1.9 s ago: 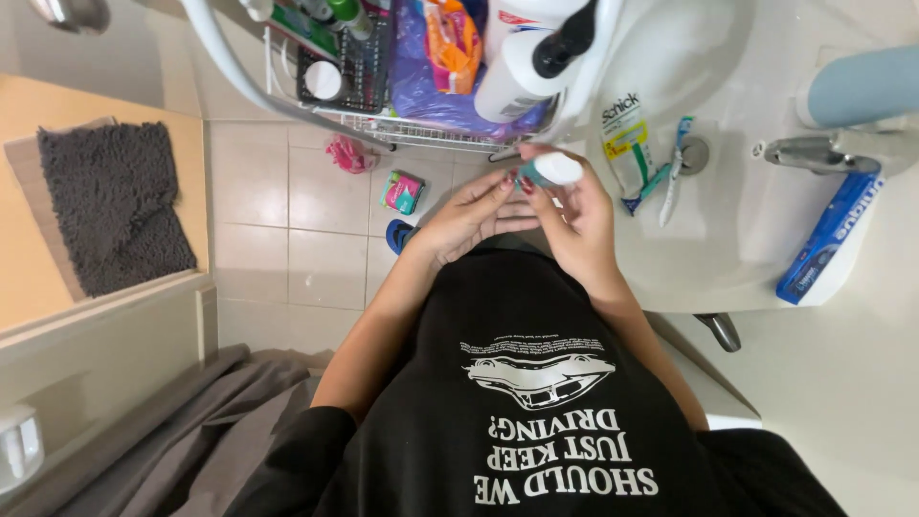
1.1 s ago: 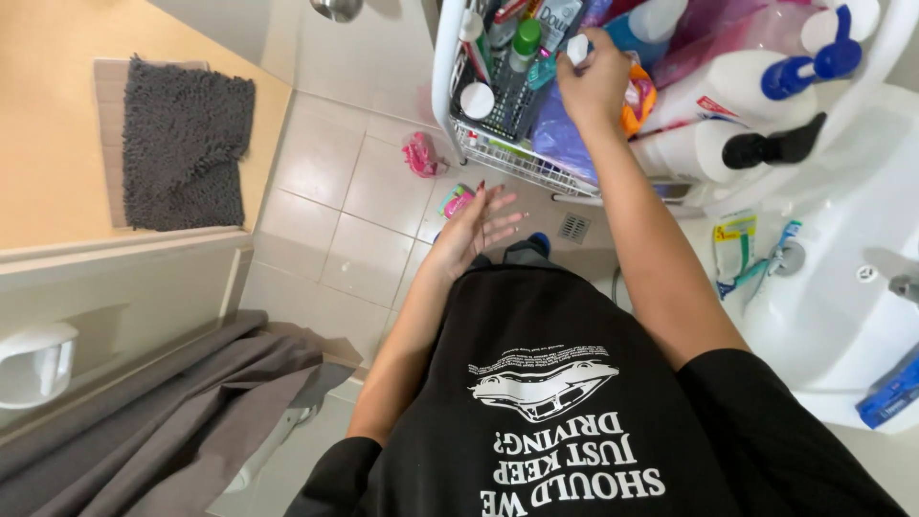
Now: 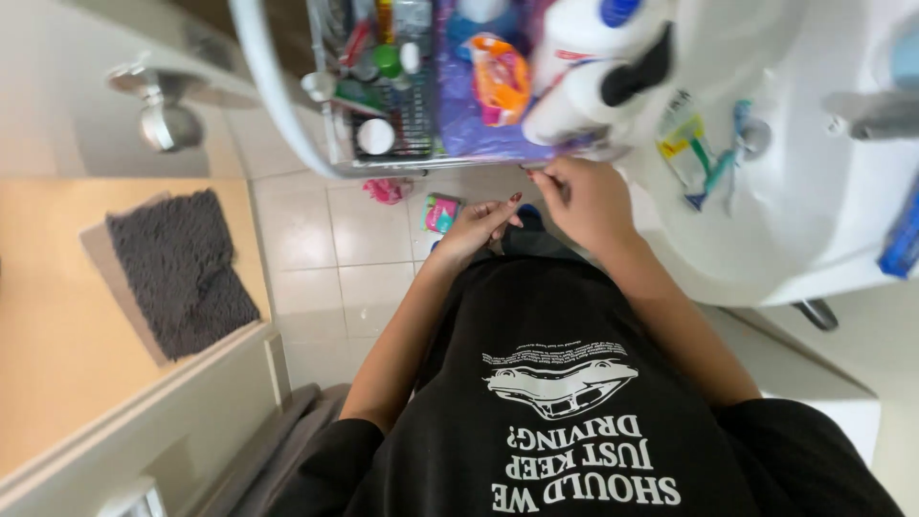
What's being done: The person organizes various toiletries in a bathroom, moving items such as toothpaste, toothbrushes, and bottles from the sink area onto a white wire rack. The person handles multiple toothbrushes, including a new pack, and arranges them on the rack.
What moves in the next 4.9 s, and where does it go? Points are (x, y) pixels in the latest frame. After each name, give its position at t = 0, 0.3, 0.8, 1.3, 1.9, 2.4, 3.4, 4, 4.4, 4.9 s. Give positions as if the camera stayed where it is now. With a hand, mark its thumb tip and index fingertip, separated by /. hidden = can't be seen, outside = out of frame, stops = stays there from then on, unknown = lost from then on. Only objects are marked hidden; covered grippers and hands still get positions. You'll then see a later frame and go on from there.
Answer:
blue and white toothbrush: (734, 155) (734, 155) (723, 141) (736, 152) (650, 146) (618, 174) (768, 191) (674, 226) (600, 262) (368, 270)
teal and blue razor: (712, 178) (712, 178) (684, 193) (692, 188) (634, 164) (599, 191) (726, 204) (629, 242) (559, 276) (359, 280)
blue Unique toothpaste tube: (902, 237) (902, 237) (902, 237) (902, 237) (902, 237) (902, 237) (902, 237) (918, 192) (857, 288) (526, 267)
left hand: (512, 201)/(517, 222) (619, 206)/(627, 221) (646, 226)/(662, 220) (654, 195)/(666, 186) (664, 166)/(669, 173) (630, 188)/(634, 191) (774, 210)/(762, 218) (661, 250)/(654, 242) (580, 289)/(575, 277) (384, 276)/(394, 293)
right hand: (535, 175)/(548, 176) (693, 164)/(709, 164) (696, 170)/(726, 157) (706, 178)/(703, 167) (671, 205)/(663, 177) (743, 105)/(749, 92) (809, 237)/(902, 211) (871, 235)/(892, 230) (839, 283)/(868, 272) (513, 300)/(515, 290)

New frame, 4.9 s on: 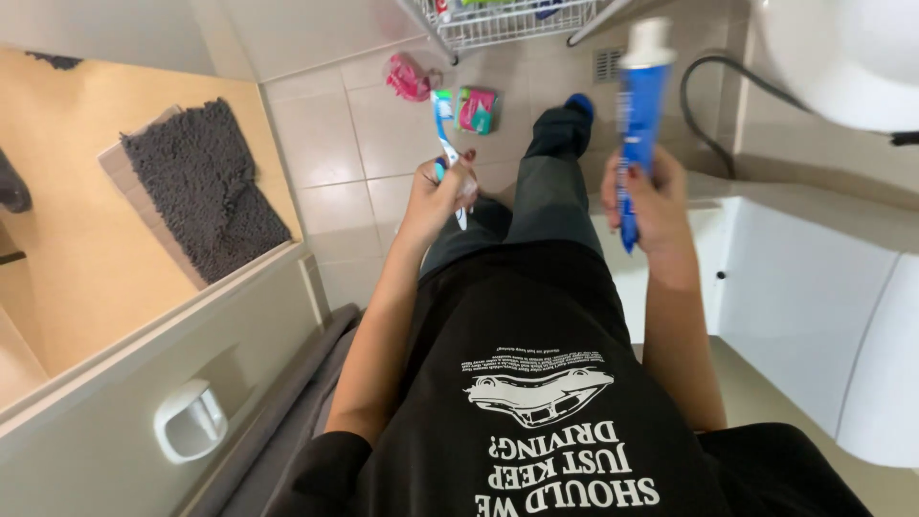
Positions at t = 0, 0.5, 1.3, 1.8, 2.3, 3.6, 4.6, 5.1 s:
blue and white toothbrush: (451, 155) (432, 164) (448, 205) (429, 205) (419, 203) (444, 190) (444, 193) (432, 191)
teal and blue razor: (439, 171) (412, 176) (422, 211) (404, 213) (393, 208) (430, 197) (430, 199) (419, 198)
blue Unique toothpaste tube: (640, 129) (480, 197) (458, 174) (455, 164) (448, 162) (454, 156) (457, 156) (443, 154)
green and red toothpaste tube: hidden hidden hidden hidden outside (536, 37) (544, 25) hidden
lime green bottle with white cap: hidden (490, 18) (490, 18) (490, 18) (490, 18) (490, 18) (473, 34) (456, 10)
left hand: (468, 161)/(479, 181) (436, 173)/(449, 184) (446, 224)/(441, 219) (427, 225)/(421, 222) (419, 216)/(411, 223) (450, 197)/(445, 213) (449, 200)/(448, 208) (437, 199)/(436, 210)
right hand: (629, 168)/(625, 160) (504, 225)/(493, 184) (457, 131)/(445, 109) unknown

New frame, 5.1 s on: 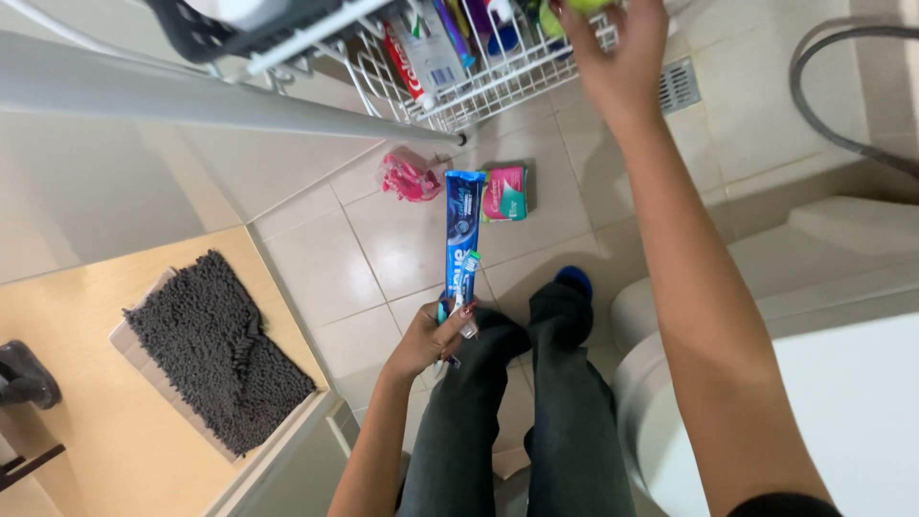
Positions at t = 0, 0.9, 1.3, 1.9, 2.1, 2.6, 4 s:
blue and white toothbrush: (458, 299) (424, 359) (404, 363) (436, 344) (458, 330) (479, 294) (430, 259)
teal and blue razor: (441, 313) (404, 371) (385, 382) (415, 355) (437, 343) (452, 297) (425, 283)
blue Unique toothpaste tube: (461, 241) (400, 299) (362, 314) (407, 284) (440, 266) (508, 227) hidden
lime green bottle with white cap: (417, 30) outside outside outside stops
left hand: (468, 310)/(472, 322) (434, 373)/(435, 377) (412, 377)/(416, 384) (445, 354)/(453, 358) (471, 342)/(477, 345) (494, 307)/(500, 309) (429, 251)/(445, 284)

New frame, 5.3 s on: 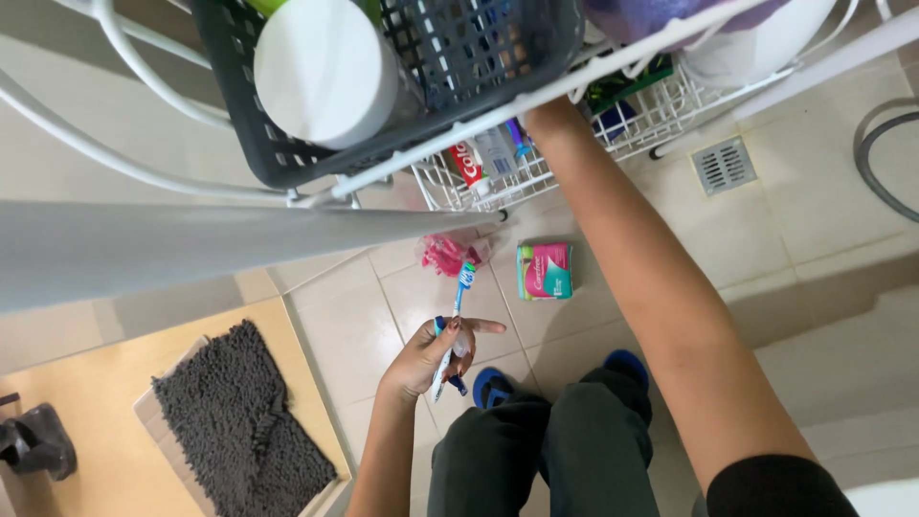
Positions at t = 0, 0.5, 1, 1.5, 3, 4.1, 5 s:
blue and white toothbrush: (452, 327) (439, 339) (421, 361) (400, 438) (390, 483) outside outside
teal and blue razor: (448, 353) (421, 357) (407, 366) (386, 455) (368, 502) outside outside
lime green bottle with white cap: hidden hidden hidden (648, 76) outside stops
yellow toothbrush: hidden hidden hidden (782, 172) (670, 340) hidden (646, 4)
left hand: (451, 319)/(463, 358) (444, 346)/(467, 345) (425, 358)/(457, 367) (411, 414)/(439, 447) (406, 471)/(447, 433) outside/(443, 514) outside/(446, 512)
right hand: (523, 67)/(530, 34) outside (511, 30)/outside (642, 164)/outside (622, 128)/(647, 86) outside (384, 50)/outside

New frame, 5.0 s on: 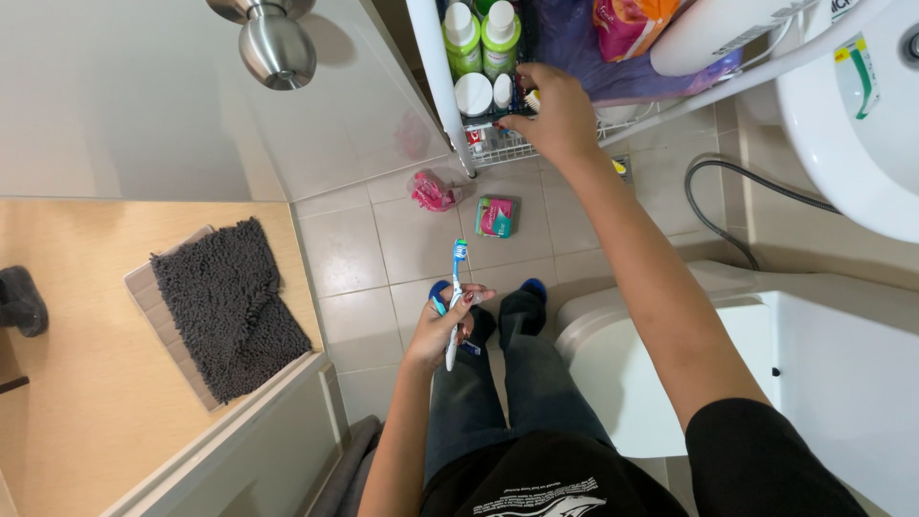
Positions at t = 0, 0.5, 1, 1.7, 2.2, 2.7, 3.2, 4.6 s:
small teal bottle with white cap: (503, 92) (522, 99) stops
blue and white toothbrush: (455, 302) (461, 288) (463, 308) (466, 267) (522, 288) (479, 259) (499, 274) (533, 295)
teal and blue razor: (444, 312) (448, 298) (449, 317) (452, 278) (507, 292) (467, 273) (483, 283) (589, 293)
yellow toothbrush: (574, 132) (582, 105) (584, 126) (588, 160) (542, 284) (491, 250) (511, 262) (548, 291)
left hand: (466, 294)/(478, 292) (472, 282)/(481, 277) (474, 302)/(483, 298) (477, 262)/(490, 254) (534, 290)/(544, 288) (492, 259)/(506, 250) (488, 265)/(509, 255) (544, 281)/(557, 279)
right hand: (502, 122)/(521, 68) (595, 13)/(586, 17) unknown

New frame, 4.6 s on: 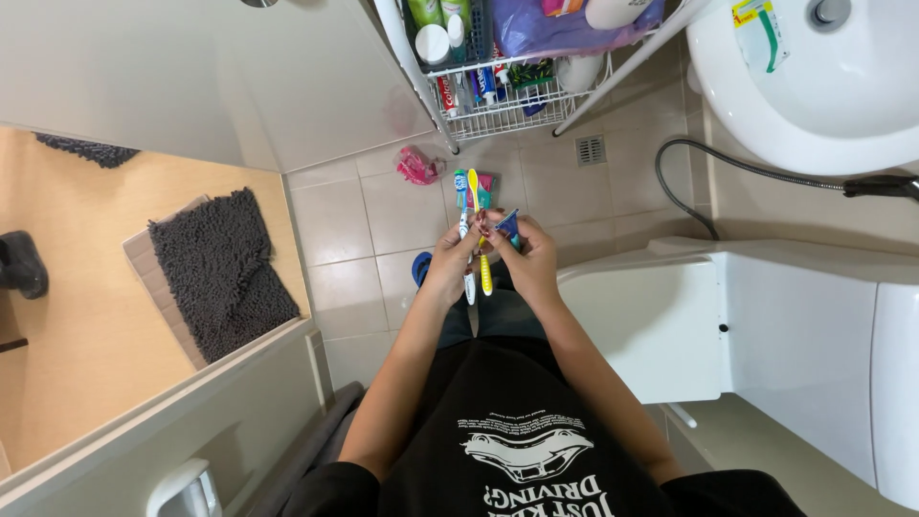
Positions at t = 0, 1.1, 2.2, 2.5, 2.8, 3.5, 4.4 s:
blue and white toothbrush: (465, 237) (464, 218) (462, 194) (494, 148) outside (477, 39) (487, 49)
teal and blue razor: (510, 230) (563, 233) (500, 170) (528, 126) outside outside (500, 38)
yellow toothbrush: (480, 233) (477, 221) (461, 189) (470, 178) (470, 176) stops
left hand: (475, 223)/(489, 222) (479, 213)/(495, 203) (474, 203)/(475, 180) (494, 207)/(483, 167) (501, 194)/(482, 173) (502, 176)/(481, 160) (502, 172)/(487, 153)
right hand: (491, 233)/(492, 215) (565, 204)/(548, 195) (472, 155)/(470, 147) (499, 115)/(495, 115) outside outside (497, 0)/outside

